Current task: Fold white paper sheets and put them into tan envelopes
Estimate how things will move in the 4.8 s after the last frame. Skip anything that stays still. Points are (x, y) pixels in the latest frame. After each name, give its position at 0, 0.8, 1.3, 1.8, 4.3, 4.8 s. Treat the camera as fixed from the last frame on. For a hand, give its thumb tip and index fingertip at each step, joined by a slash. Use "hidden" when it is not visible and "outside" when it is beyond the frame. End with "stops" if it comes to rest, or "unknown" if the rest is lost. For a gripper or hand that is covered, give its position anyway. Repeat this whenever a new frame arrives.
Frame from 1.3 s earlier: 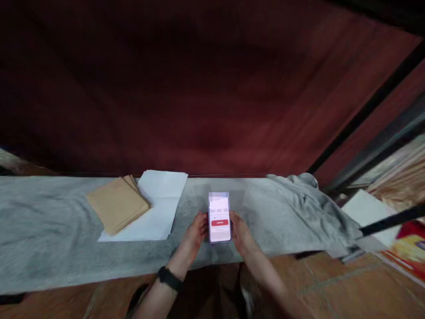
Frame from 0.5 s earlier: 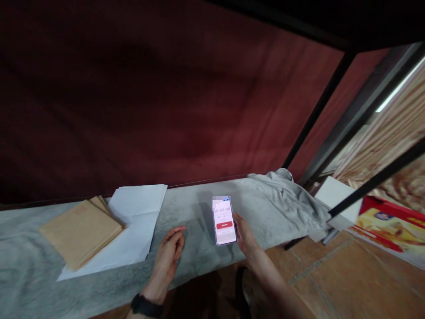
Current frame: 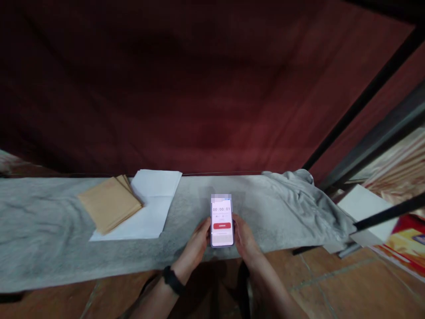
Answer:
smartphone in purple case: (222, 222) (214, 218) (221, 218) (259, 207) (305, 219) (301, 216)
white paper sheet: (150, 203) (150, 203) (150, 203) (150, 203) (148, 202) (167, 200)
left hand: (212, 219)/(216, 218) (207, 217)/(210, 215) (212, 216)/(216, 215) (206, 214)/(207, 214) (160, 223)/(164, 219) (186, 216)/(190, 218)
right hand: (229, 214)/(226, 219) (222, 211)/(218, 216) (229, 210)/(226, 214) (263, 201)/(261, 204) (282, 202)/(282, 199) (220, 210)/(218, 209)

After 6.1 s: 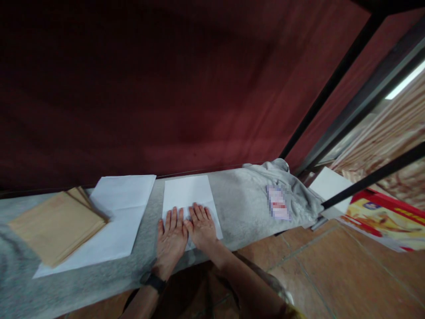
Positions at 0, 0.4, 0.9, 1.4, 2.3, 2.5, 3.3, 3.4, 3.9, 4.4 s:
left hand: (181, 226)/(181, 211) (180, 219)/(174, 207) (199, 229)/(198, 213) (201, 233)/(195, 217) (184, 208)/(184, 197) (180, 207)/(177, 196) (188, 200)/(191, 189) (187, 199)/(190, 188) (179, 196)/(175, 185) (173, 202)/(167, 193)
right hand: (186, 221)/(190, 208) (201, 215)/(206, 202) (198, 221)/(197, 210) (211, 217)/(214, 203) (189, 208)/(191, 198) (196, 202)/(199, 192) (187, 196)/(188, 189) (187, 195)/(188, 188) (192, 192)/(196, 183) (201, 192)/(209, 184)

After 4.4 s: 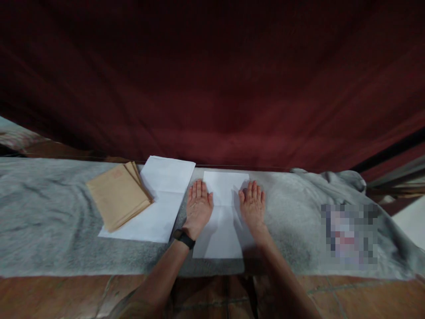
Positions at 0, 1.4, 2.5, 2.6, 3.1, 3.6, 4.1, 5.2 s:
left hand: (210, 195)/(204, 183) (220, 242)/(224, 222) (217, 228)/(216, 210) (213, 223)/(210, 206) (223, 207)/(227, 193) (219, 206)/(218, 192) (228, 224)/(225, 207) (215, 233)/(229, 234)
right hand: (241, 193)/(249, 183) (224, 233)/(224, 214) (233, 221)/(236, 204) (237, 217)/(241, 202) (225, 203)/(226, 192) (228, 194)/(228, 185) (220, 195)/(220, 185) (227, 225)/(223, 210)

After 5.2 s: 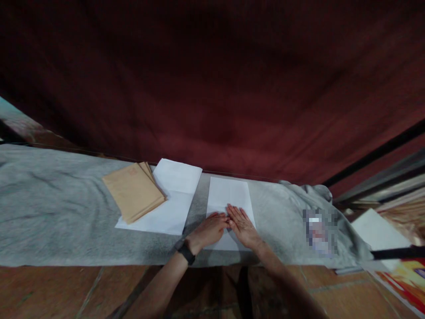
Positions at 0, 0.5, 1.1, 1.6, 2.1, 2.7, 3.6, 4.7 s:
left hand: (222, 229)/(233, 230) (236, 219)/(234, 207) (235, 208)/(234, 197) (226, 204)/(222, 193) (227, 207)/(226, 196) (220, 211)/(215, 198) (230, 224)/(226, 209) (219, 222)/(215, 207)
right hand: (230, 224)/(226, 210) (215, 244)/(212, 229) (229, 227)/(225, 232) (239, 223)/(240, 207) (240, 216)/(242, 201) (244, 215)/(247, 202) (239, 216)/(242, 202) (238, 217)/(243, 204)

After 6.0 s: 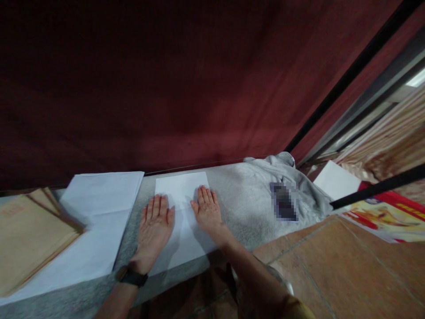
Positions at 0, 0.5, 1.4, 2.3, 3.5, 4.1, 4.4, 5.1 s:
left hand: (171, 211)/(164, 199) (180, 210)/(180, 196) (174, 211)/(167, 198) (189, 224)/(187, 210) (183, 208)/(185, 194) (177, 199)/(174, 187) (167, 202)/(161, 190) (160, 213)/(154, 202)
right hand: (192, 203)/(199, 190) (183, 205)/(187, 192) (200, 201)/(206, 188) (202, 213)/(204, 197) (184, 201)/(183, 194) (184, 194)/(186, 184) (191, 192)/(197, 181) (211, 195)/(212, 188)

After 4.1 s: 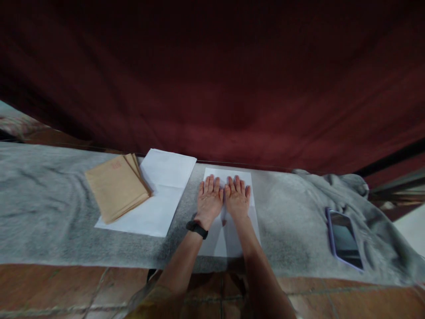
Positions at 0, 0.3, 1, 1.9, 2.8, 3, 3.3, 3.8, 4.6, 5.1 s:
left hand: (220, 190)/(218, 178) (212, 190)/(208, 178) (205, 198)/(201, 187) (237, 239)/(237, 217) (228, 212)/(228, 198) (227, 206)/(231, 192) (224, 198)/(228, 185) (216, 193)/(215, 180) (219, 209)/(222, 193) (225, 217)/(222, 200)
right hand: (227, 188)/(230, 179) (234, 188)/(240, 178) (253, 197)/(254, 190) (254, 205)/(257, 190) (244, 198)/(241, 192) (229, 198)/(227, 190) (226, 193)/(226, 183) (225, 189)/(228, 180) (224, 199)/(226, 188) (237, 207)/(242, 193)

